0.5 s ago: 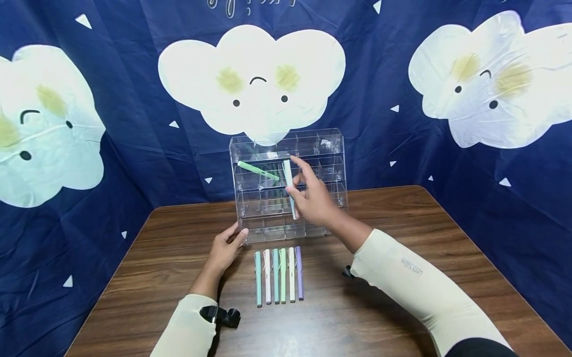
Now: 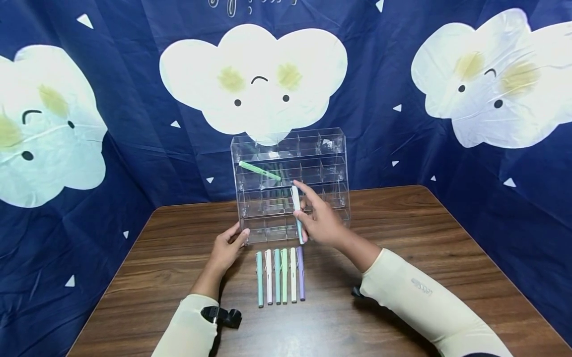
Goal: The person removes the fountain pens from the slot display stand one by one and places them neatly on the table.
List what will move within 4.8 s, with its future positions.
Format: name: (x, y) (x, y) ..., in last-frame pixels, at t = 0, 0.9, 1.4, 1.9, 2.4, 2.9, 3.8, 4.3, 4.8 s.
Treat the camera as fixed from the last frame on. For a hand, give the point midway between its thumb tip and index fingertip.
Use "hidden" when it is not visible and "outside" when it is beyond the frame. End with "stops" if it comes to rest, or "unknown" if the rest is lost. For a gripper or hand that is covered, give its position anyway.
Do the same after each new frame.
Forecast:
pale blue fountain pen: (299, 214) (309, 246) (311, 261) (310, 264) (310, 268) (310, 272) stops
right hand: (286, 196) (300, 231) (300, 244) (299, 248) (300, 254) (298, 257) (296, 257) (297, 255) (298, 249)

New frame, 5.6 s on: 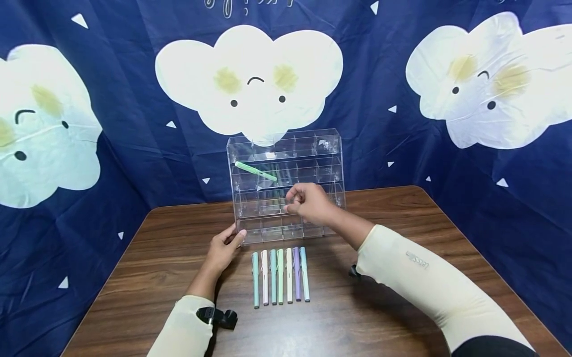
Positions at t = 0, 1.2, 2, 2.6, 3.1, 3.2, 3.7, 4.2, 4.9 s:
light green fountain pen: (256, 172) (256, 172) (256, 172) (258, 164) (257, 154) (257, 155) (268, 168) (280, 198) (308, 230)
right hand: (278, 205) (248, 170) (243, 172) (244, 164) (241, 152) (242, 151) (256, 169) (267, 197) (292, 213)

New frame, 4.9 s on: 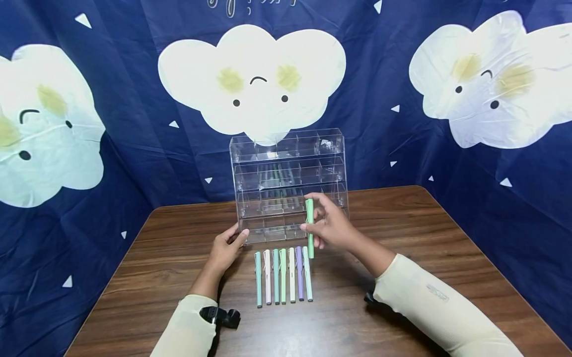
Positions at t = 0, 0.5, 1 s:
light green fountain pen: (310, 229) (317, 244) (319, 264)
right hand: (295, 212) (304, 228) (304, 248)

